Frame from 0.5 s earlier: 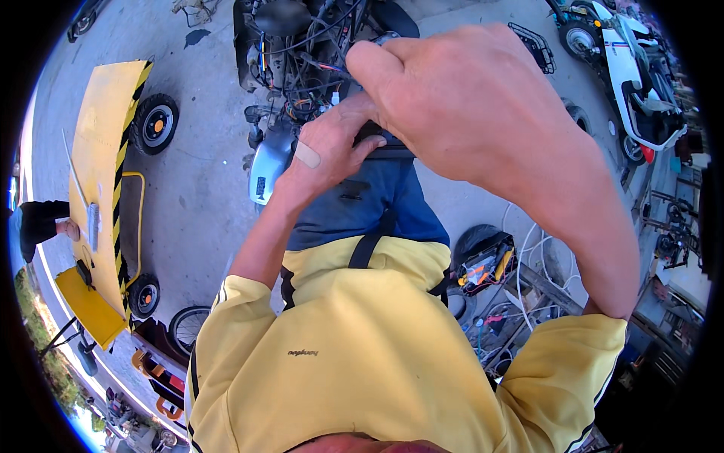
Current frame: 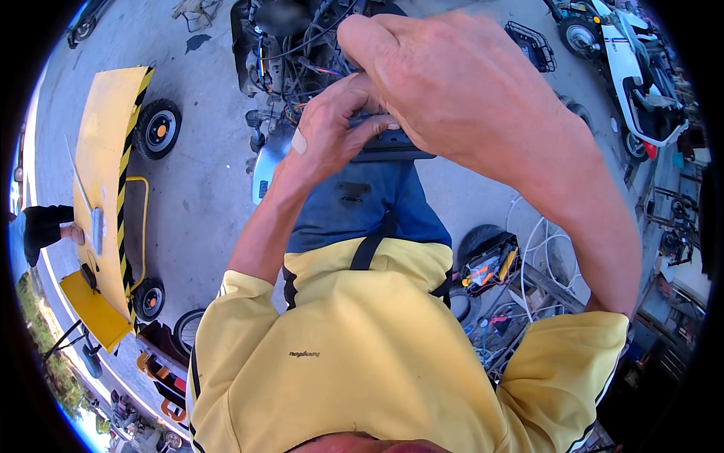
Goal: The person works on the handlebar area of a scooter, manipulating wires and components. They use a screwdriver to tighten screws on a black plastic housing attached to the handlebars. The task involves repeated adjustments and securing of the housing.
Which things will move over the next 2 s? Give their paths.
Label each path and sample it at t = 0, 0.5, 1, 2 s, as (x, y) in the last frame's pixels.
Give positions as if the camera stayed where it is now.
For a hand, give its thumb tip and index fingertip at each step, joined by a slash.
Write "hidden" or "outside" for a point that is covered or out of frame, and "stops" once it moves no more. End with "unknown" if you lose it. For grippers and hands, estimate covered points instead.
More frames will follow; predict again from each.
screwdriver: (371, 88) (375, 102) (383, 102) (383, 98)
right hand: (400, 87)/(401, 69) (396, 116)/(393, 85) (387, 111)/(390, 82) (384, 91)/(347, 36)

